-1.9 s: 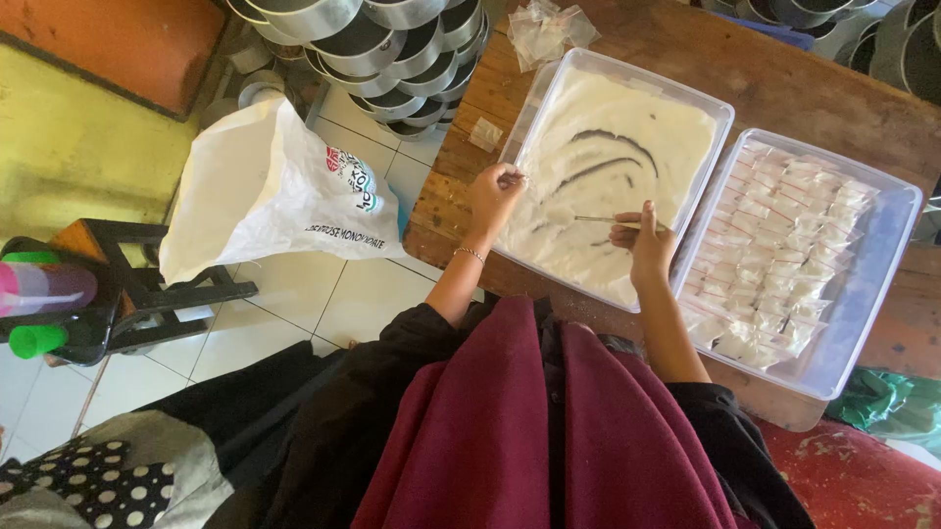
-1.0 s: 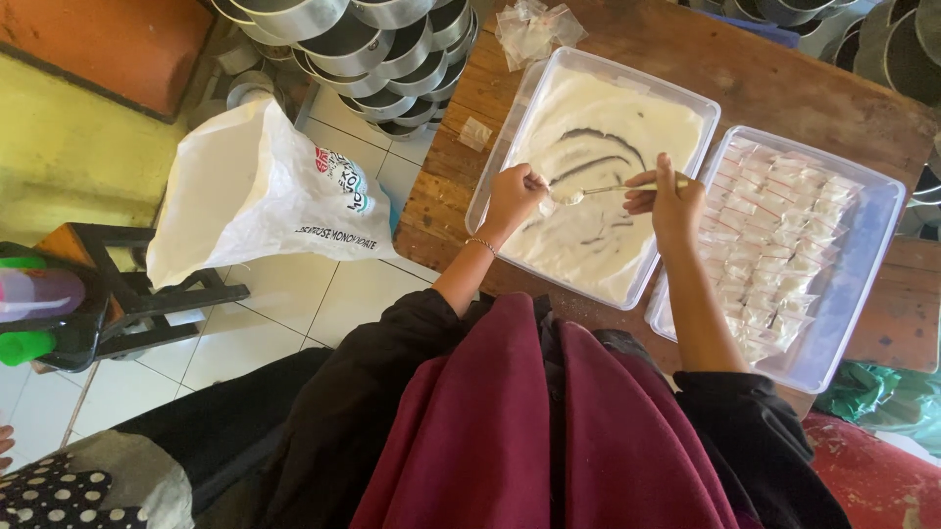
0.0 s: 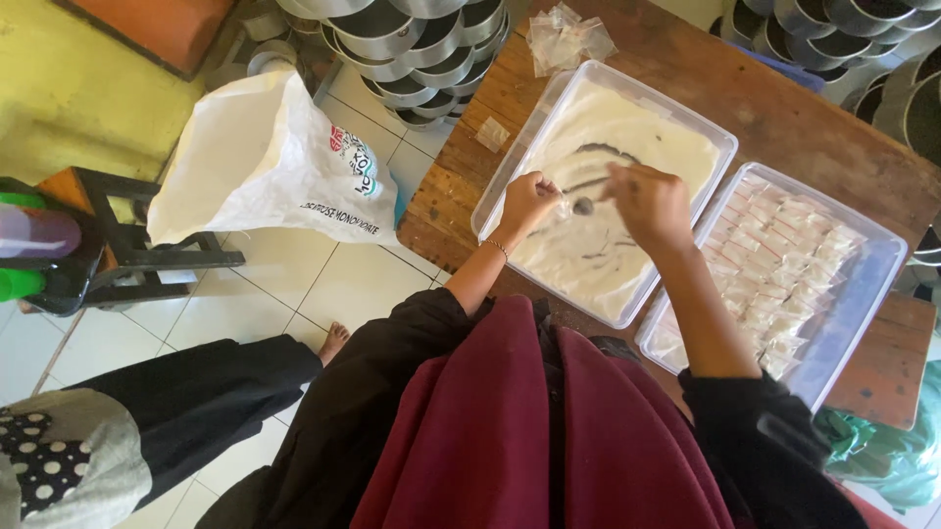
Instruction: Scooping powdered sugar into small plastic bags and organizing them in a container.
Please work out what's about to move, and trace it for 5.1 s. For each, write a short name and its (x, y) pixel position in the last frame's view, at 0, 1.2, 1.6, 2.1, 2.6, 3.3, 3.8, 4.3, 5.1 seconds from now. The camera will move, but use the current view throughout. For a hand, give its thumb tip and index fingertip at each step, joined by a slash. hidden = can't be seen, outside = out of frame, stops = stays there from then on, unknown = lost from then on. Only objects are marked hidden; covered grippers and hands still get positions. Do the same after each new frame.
metal spoon: (604, 195) (600, 278) stops
small clear zip bag: (559, 206) (590, 216) (588, 224) (586, 220) (642, 253) (720, 339) (774, 377) (778, 380) (792, 377)
left hand: (559, 196)/(552, 193) (590, 201)/(589, 194) (586, 211)/(588, 207) (579, 206)/(583, 201) (642, 237)/(647, 237) (720, 317)/(719, 316) (767, 361)/(764, 354) (777, 369)/(780, 366) (797, 365)/(802, 362)
right hand: (610, 169)/(608, 193) (609, 217)/(611, 215) (609, 215)/(608, 213) (606, 215)/(604, 213) (664, 253)/(662, 250) (739, 344)/(735, 337) (806, 387)/(800, 382) (798, 387)/(796, 386) (802, 389)/(794, 395)

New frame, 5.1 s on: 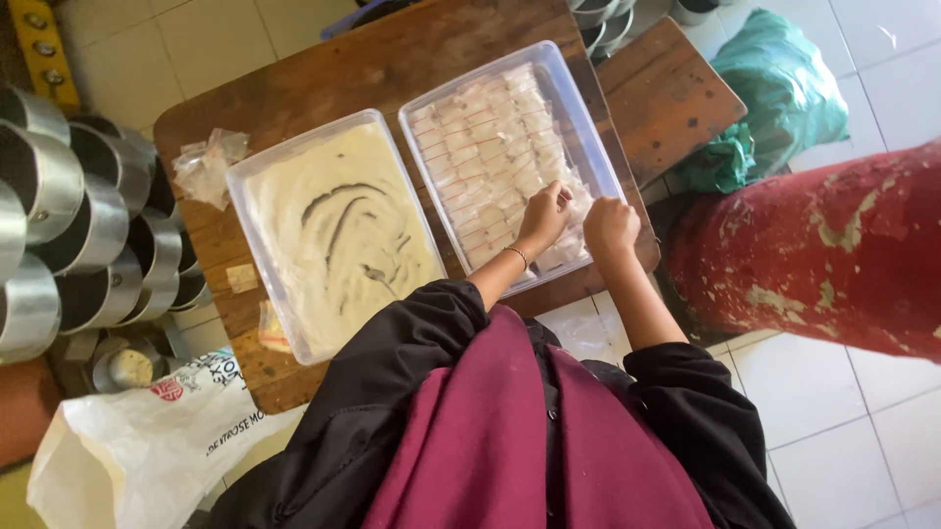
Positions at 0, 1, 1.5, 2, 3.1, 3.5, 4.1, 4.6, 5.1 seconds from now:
small clear zip bag: hidden hidden hidden hidden hidden (244, 354) (237, 367) (264, 332) (325, 297)
yellow-labelled pack of zip bags: (273, 326) (273, 326) (273, 326) (261, 343) (296, 326) (290, 333) (288, 340) (281, 322) (281, 322)
left hand: (566, 203)/(567, 197) (285, 310)/(286, 306) (258, 390)/(257, 386) (268, 367)/(266, 360) (283, 353)/(278, 347) (263, 352)/(264, 349) (244, 360)/(245, 360) (267, 324)/(269, 328) (329, 294)/(326, 294)
right hand: (599, 208)/(602, 215) (311, 280)/(312, 280) (241, 361)/(243, 358) (250, 351)/(228, 348) (258, 341)/(238, 335) (240, 350)/(227, 345) (229, 370)/(222, 367) (259, 342)/(258, 329) (321, 304)/(325, 298)

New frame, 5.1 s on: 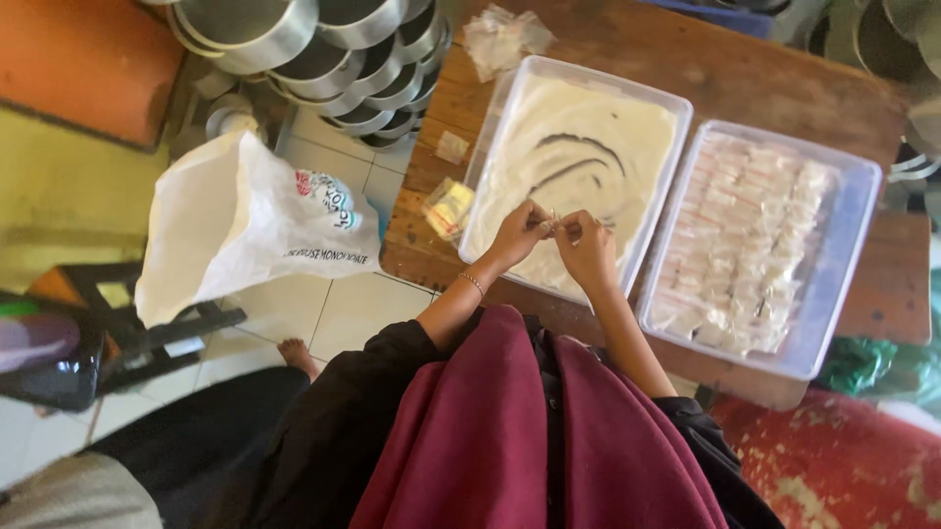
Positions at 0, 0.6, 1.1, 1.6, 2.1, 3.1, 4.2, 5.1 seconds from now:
metal spoon: hidden hidden hidden (605, 251) (575, 256) (579, 225) (599, 224) (587, 184)
small clear zip bag: (554, 223) (564, 232) (564, 222) (545, 214) (512, 200) (496, 191) (518, 192) (533, 195)
left hand: (550, 222)/(545, 221) (563, 238)/(549, 231) (555, 237)/(554, 229) (541, 214)/(545, 209) (509, 194)/(514, 188) (495, 189)/(495, 185) (518, 187)/(515, 186) (524, 187)/(525, 184)
right hand: (560, 228)/(564, 225) (576, 235)/(580, 237) (560, 240)/(571, 235) (583, 257)/(597, 253) (586, 283)/(592, 265) (586, 206)/(570, 210) (665, 210)/(637, 222) (637, 156)/(614, 177)

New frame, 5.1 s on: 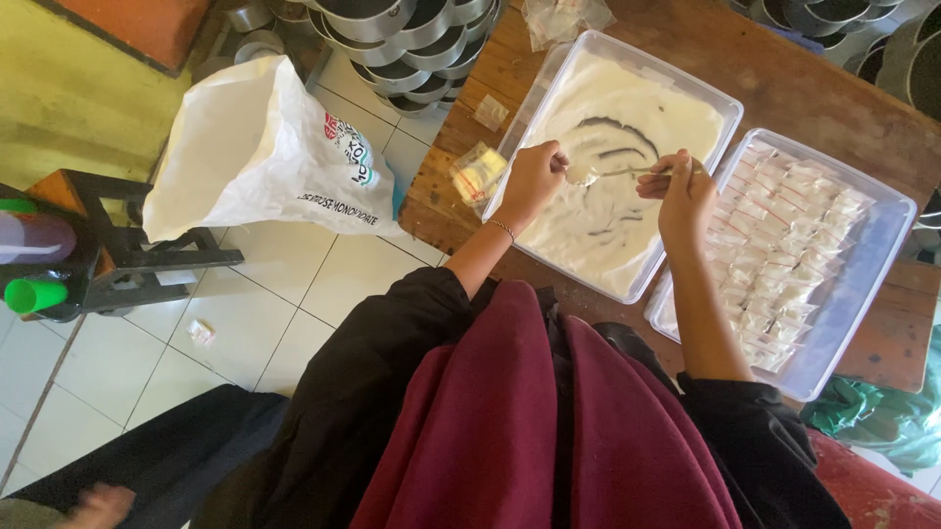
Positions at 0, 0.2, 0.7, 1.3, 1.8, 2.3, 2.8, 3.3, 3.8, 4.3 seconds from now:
metal spoon: (628, 172) (622, 168) (606, 171) (624, 219) (585, 238) (611, 215) (631, 211) (620, 176) (595, 175) (613, 199)
small clear zip bag: (569, 175) (572, 176) (579, 187) (544, 176) (529, 175) (526, 170) (544, 177) (558, 185) (567, 193) (555, 186)
left hand: (561, 164)/(563, 162) (567, 167)/(567, 163) (582, 168)/(582, 167) (544, 163)/(543, 160) (528, 164)/(526, 159) (528, 162)/(526, 158) (545, 173)/(543, 169) (554, 174)/(556, 169) (567, 178)/(563, 171) (552, 181)/(551, 175)
right hand: (688, 151)/(658, 169) (675, 142)/(650, 162) (614, 139)/(612, 160) (658, 192)/(640, 215) (599, 224)/(579, 232) (654, 208)/(629, 216) (689, 199)/(662, 213) (688, 145)/(662, 171) (610, 145)/(602, 161) (621, 182)/(618, 197)

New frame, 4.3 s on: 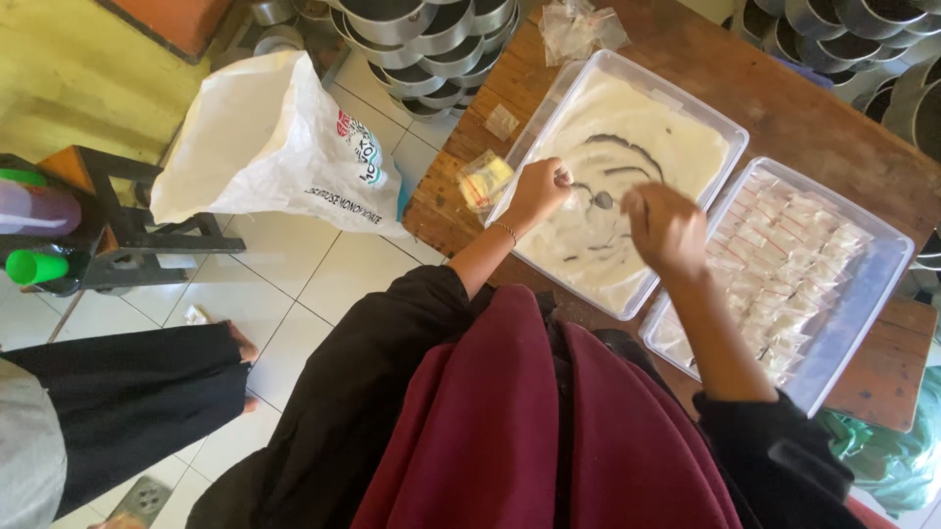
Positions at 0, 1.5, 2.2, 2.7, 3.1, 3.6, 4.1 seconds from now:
metal spoon: (626, 206) (595, 256) stops
small clear zip bag: (568, 193) (594, 184) (600, 185) (606, 184) (609, 187) stops
left hand: (566, 187)/(565, 181) (594, 180)/(593, 175) (596, 177)/(595, 177) (607, 170)/(609, 168) stops
right hand: (635, 189)/(631, 204) (600, 204)/(612, 194) (621, 187)/(620, 184) (624, 177)/(620, 178) (626, 178)/(623, 178) (629, 183)/(625, 186) (627, 185)/(627, 186)

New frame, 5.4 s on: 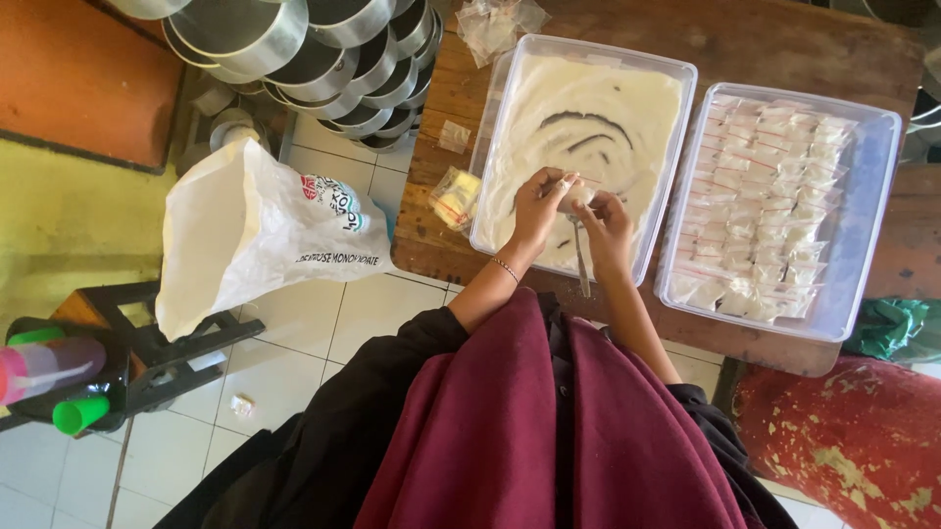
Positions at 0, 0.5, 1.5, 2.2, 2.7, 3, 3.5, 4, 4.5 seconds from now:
small clear zip bag: (578, 195) (614, 208) (780, 247) (887, 179) (900, 145) (881, 147) (879, 146) (880, 140) hidden
left hand: (569, 178)/(573, 177) (604, 187)/(605, 190) (752, 233)/(752, 227) (851, 169)/(845, 165) (846, 152)/(850, 145) (821, 163)/(827, 157) (824, 159)/(828, 157) (779, 150)/(785, 148) (585, 140)/(596, 129)
right hand: (576, 204)/(583, 199) (620, 216)/(622, 211) (790, 245)/(786, 242) (897, 173)/(901, 175) (924, 149)/(925, 161) (902, 148)/(908, 158) (878, 155)/(901, 147) (820, 151)/(849, 129) (635, 139)/(633, 120)

